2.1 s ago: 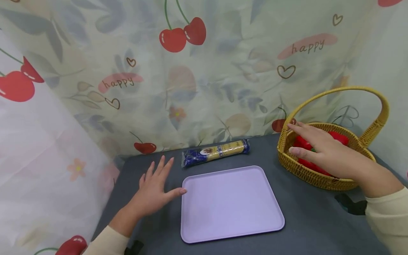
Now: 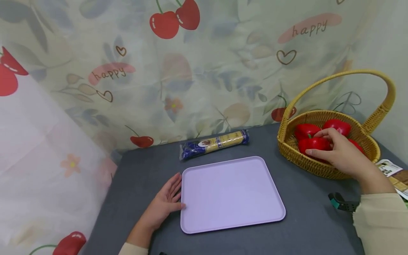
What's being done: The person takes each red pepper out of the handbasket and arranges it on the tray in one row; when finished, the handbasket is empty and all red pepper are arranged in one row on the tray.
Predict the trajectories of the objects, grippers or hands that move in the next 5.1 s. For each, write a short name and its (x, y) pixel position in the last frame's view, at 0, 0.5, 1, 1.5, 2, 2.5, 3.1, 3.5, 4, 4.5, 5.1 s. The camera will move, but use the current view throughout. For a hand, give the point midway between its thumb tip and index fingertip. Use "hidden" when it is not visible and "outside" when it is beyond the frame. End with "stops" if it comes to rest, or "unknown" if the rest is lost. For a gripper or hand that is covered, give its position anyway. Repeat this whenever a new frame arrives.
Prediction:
red bell pepper: (315, 147) (315, 138) (297, 136) (262, 153) (233, 171) (213, 170) (199, 173) (191, 169) (187, 168) stops
right hand: (308, 142) (312, 131) (297, 132) (262, 151) (234, 167) (214, 168) (200, 170) (193, 167) (190, 165) (191, 164) (205, 153)

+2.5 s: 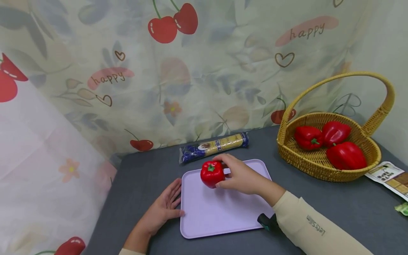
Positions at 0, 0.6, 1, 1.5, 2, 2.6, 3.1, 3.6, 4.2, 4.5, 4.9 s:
red bell pepper: (212, 174) (198, 176) (190, 173) (187, 171) stops
right hand: (213, 171) (200, 173) (193, 170) (190, 169) (190, 167) (205, 156) (231, 143) (261, 125) (292, 112) (317, 107) (343, 103)

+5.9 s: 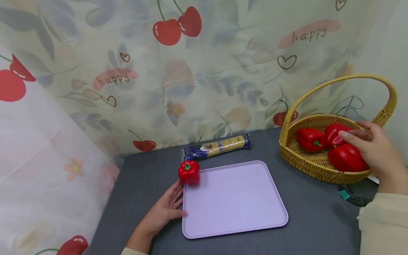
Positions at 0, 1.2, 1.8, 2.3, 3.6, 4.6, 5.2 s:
red bell pepper: (348, 158) (327, 148) (310, 137) (304, 136) (257, 143) (217, 173) (211, 170)
right hand: (345, 126) (325, 135) (308, 129) (302, 128) (258, 141) (219, 170) (212, 165)

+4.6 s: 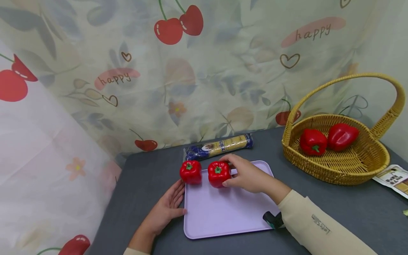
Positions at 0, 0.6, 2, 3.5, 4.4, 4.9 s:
red bell pepper: (219, 174) (213, 170) stops
red bell pepper: (314, 142) (314, 142) (314, 142) (314, 142) (308, 143) (301, 146)
right hand: (221, 170) (214, 165) (223, 153) (319, 109) (320, 121) (302, 139)

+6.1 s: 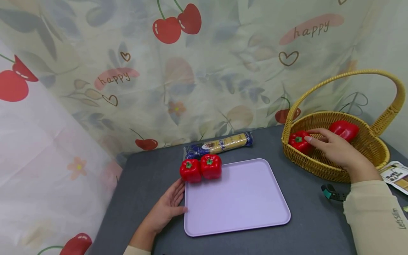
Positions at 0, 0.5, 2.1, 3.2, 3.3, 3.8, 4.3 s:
red bell pepper: (301, 142) (302, 141) (307, 142) (308, 131) (308, 129) (310, 123) (296, 123)
right hand: (304, 135) (300, 141) (305, 141) (307, 126) (308, 124) (309, 119) (297, 121)

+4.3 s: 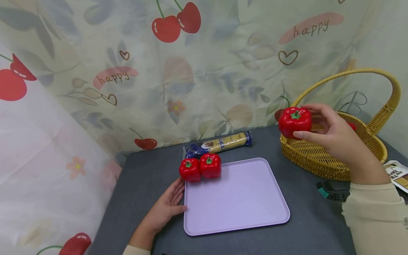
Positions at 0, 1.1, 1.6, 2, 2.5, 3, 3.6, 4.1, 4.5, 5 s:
red bell pepper: (295, 123) (241, 155) (233, 164) stops
right hand: (296, 121) (242, 153) (234, 161) (235, 158) (236, 159) (236, 160) (236, 161) (235, 160) (240, 149) (257, 128)

